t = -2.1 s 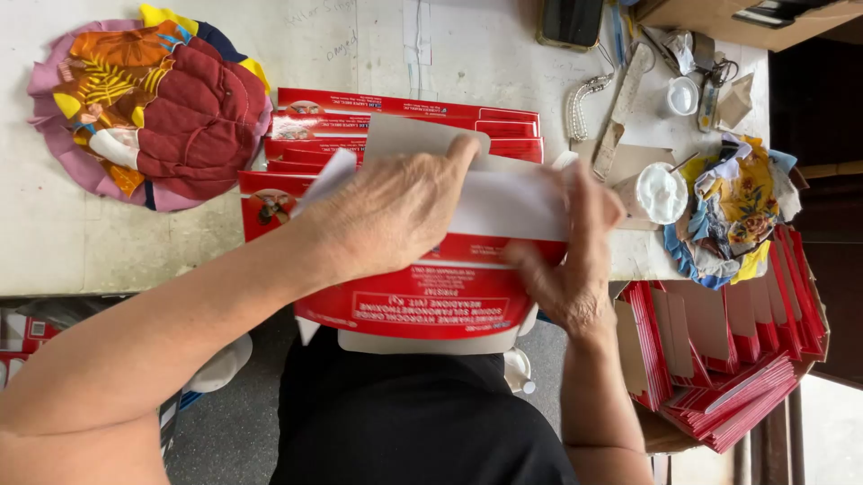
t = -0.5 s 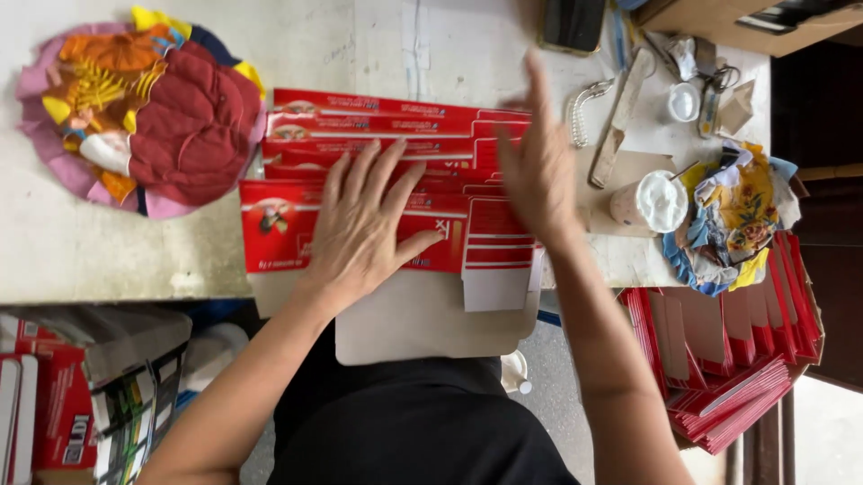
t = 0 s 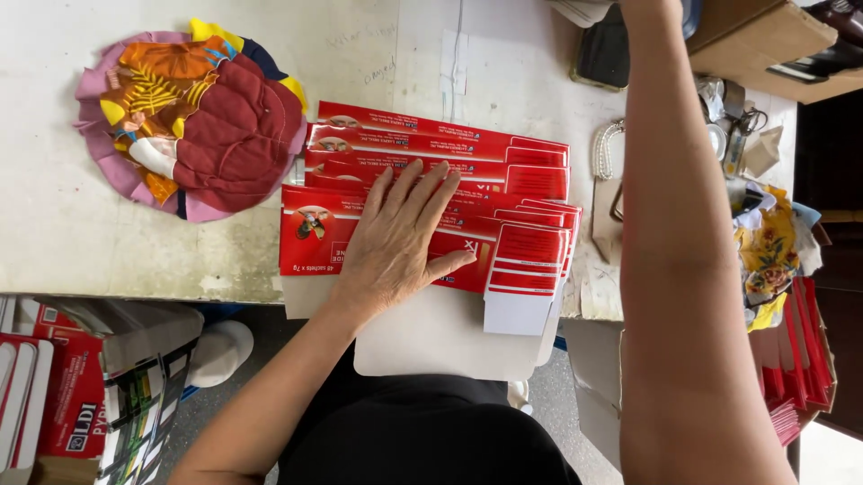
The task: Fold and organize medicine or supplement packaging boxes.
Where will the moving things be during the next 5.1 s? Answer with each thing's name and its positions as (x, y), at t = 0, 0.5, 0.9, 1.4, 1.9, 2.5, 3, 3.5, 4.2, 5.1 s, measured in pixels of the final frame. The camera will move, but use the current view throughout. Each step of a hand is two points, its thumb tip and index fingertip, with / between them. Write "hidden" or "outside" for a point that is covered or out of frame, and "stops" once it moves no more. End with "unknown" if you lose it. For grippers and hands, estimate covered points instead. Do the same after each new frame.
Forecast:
red and white medicine carton: hidden hidden hidden hidden hidden hidden hidden (455, 180) (463, 170) (427, 262)
left hand: (476, 262)/(453, 177) (466, 277)/(460, 215) (468, 275)/(465, 223) (467, 276)/(462, 222) (472, 279)/(467, 231) (474, 266)/(481, 197) (467, 262)/(457, 181) (254, 163)/(329, 144) (253, 171)/(344, 118) (290, 202)/(331, 157)

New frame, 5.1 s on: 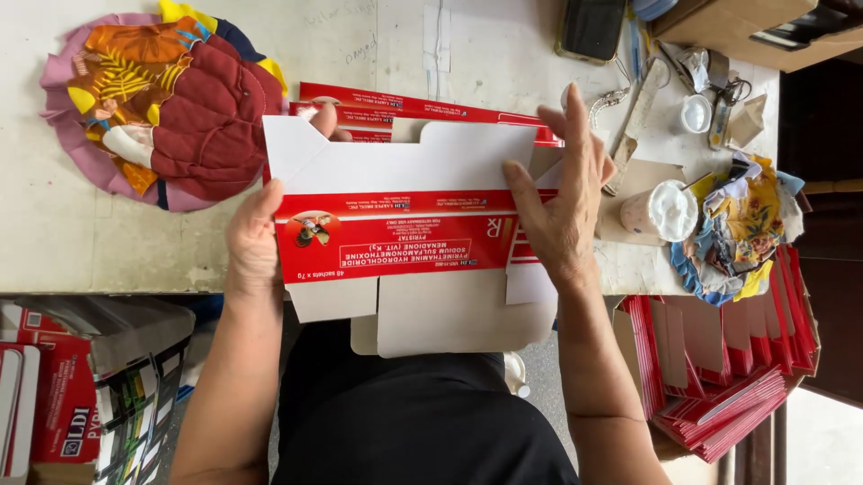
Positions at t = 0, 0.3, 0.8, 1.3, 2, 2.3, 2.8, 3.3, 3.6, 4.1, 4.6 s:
red and white medicine carton: (415, 236) (411, 239) (497, 252) (411, 232) (431, 230) (432, 230) (430, 228) (437, 229) (435, 230) (444, 243) (442, 262)
left hand: (272, 178)/(313, 133) (265, 161)/(315, 117) (406, 224)/(388, 242) (310, 186)/(265, 141) (400, 224)/(337, 143) (407, 240)/(333, 153) (408, 241)/(334, 151) (409, 233)/(343, 193) (409, 236)/(339, 193) (438, 163)/(481, 99) (468, 266)/(435, 251)
right hand: (510, 165)/(574, 100) (532, 180)/(587, 123) (630, 163)/(674, 137) (481, 235)/(564, 162) (501, 218)/(599, 158) (538, 192)/(609, 126) (594, 169)/(580, 155) (437, 178)/(391, 140) (408, 189)/(359, 157) (558, 199)/(639, 150) (493, 276)/(512, 160)

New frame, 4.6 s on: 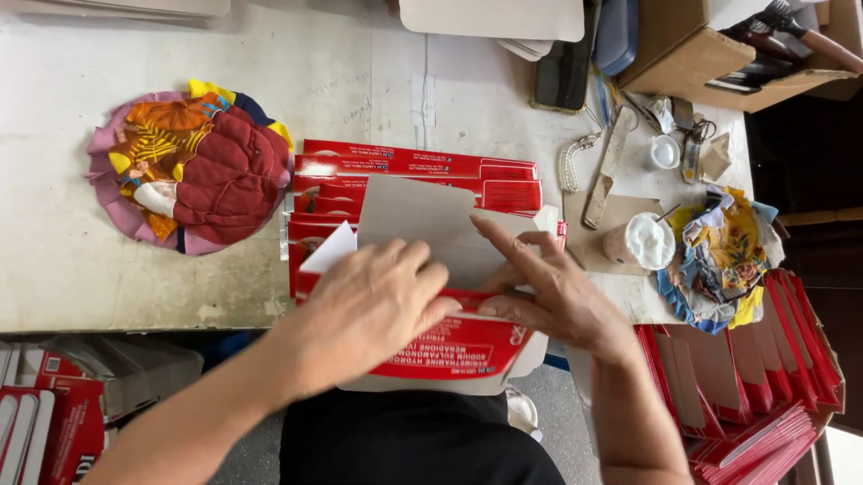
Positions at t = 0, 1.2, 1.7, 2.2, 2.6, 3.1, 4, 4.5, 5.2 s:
red and white medicine carton: (431, 296) (409, 284) (403, 284) (403, 284) (403, 284) (403, 284) hidden hidden hidden
red and white medicine carton: hidden hidden hidden hidden (440, 254) (432, 299) (422, 282) stops
left hand: (456, 299)/(426, 286) (394, 233)/(378, 195) (466, 267)/(445, 189) (445, 256)/(418, 176) (326, 244)/(347, 238) (326, 254)/(348, 251) (394, 291)/(312, 218) (395, 294)/(323, 221) (395, 298)/(323, 229)
right hand: (482, 308)/(489, 203) (484, 197)/(498, 153) unknown

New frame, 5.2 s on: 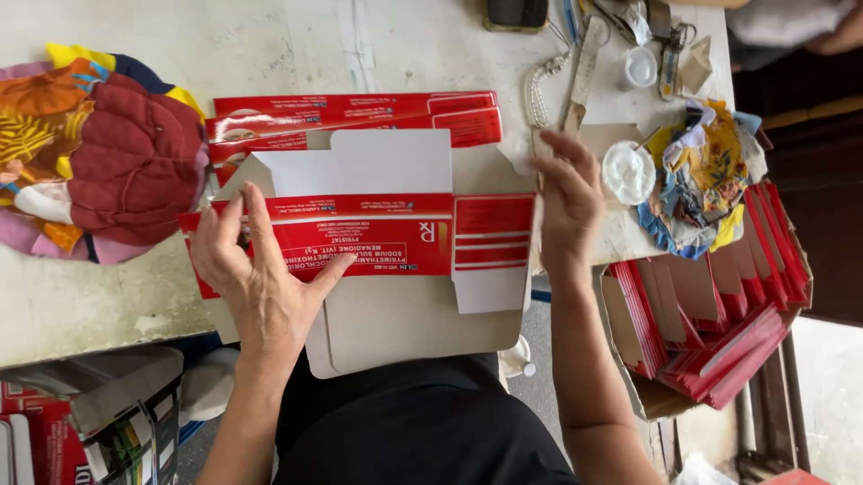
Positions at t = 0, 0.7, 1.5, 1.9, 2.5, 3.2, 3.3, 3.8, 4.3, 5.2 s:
red and white medicine carton: (378, 245) (369, 248) (388, 270) (408, 278) (379, 277) (357, 258) stops
left hand: (356, 262)/(256, 197) (350, 258)/(267, 230) (394, 275)/(365, 251) (451, 299)/(426, 286) (389, 275)/(371, 278) (384, 215)/(325, 135) (385, 216)/(326, 135) (387, 222)/(333, 143) (379, 220)/(332, 139) (308, 238)/(299, 165)
right hand: (546, 172)/(526, 163) (364, 200)/(304, 194) (445, 292)/(445, 163) (420, 209)/(368, 99) (498, 184)/(539, 99) unknown

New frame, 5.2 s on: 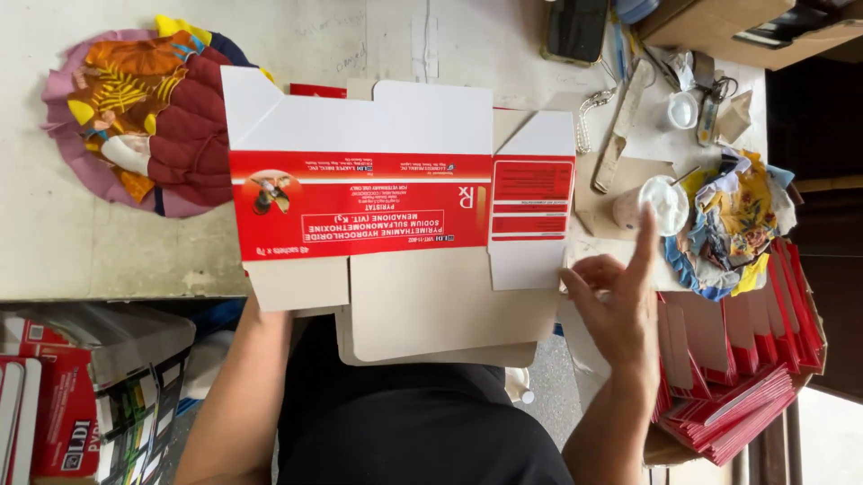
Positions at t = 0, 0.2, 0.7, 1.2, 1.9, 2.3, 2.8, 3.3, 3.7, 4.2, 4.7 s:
red and white medicine carton: (402, 216) (402, 207) (400, 269) (489, 270) (418, 238) (435, 240) (434, 241) (434, 241) (430, 241) (458, 269) (463, 275)
left hand: (367, 236)/(368, 167) (344, 226)/(369, 157) (192, 202)/(281, 143) (408, 220)/(410, 196) (321, 191)/(277, 117) (394, 252)/(326, 170) (391, 252)/(331, 172) (391, 249)/(332, 211) (389, 250)/(330, 214) (452, 176)/(497, 120) (478, 319)/(451, 298)
right hand: (578, 265)/(672, 209) (568, 196)/(670, 141) (508, 193)/(573, 107) (645, 185)/(716, 139) (491, 227)/(573, 164) (539, 210)/(627, 137) (614, 185)/(584, 178) (420, 187)/(368, 159) (461, 158)/(397, 114) (608, 233)/(694, 199) (513, 262)/(553, 135)

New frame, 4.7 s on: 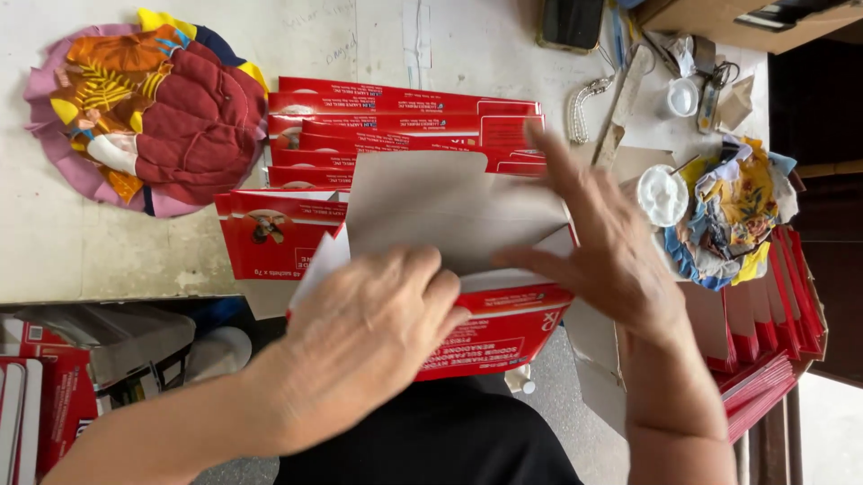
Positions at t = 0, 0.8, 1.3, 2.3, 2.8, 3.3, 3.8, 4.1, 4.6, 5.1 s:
red and white medicine carton: (445, 276) (437, 283) (395, 252) hidden hidden hidden hidden hidden hidden hidden
stack of folded red cartons: (402, 137) (402, 137) (402, 148) (475, 184) (417, 118) (422, 195) (353, 103) (375, 103) (349, 92) (370, 103)
left hand: (462, 321)/(433, 300) (449, 294)/(435, 286) (382, 254)/(365, 104) (377, 260)/(358, 154) (437, 162)/(381, 110) (407, 238)/(378, 163) (396, 213)/outside (406, 200)/outside (195, 200)/(142, 41) (250, 166)/outside
right hand: (497, 260)/(530, 127) (559, 194)/(601, 121) (462, 157)/(481, 83) (523, 240)/(521, 33) (397, 77)/outside (595, 141)/(636, 14) (501, 120)/outside (563, 197)/outside (528, 136)/outside (551, 154)/outside

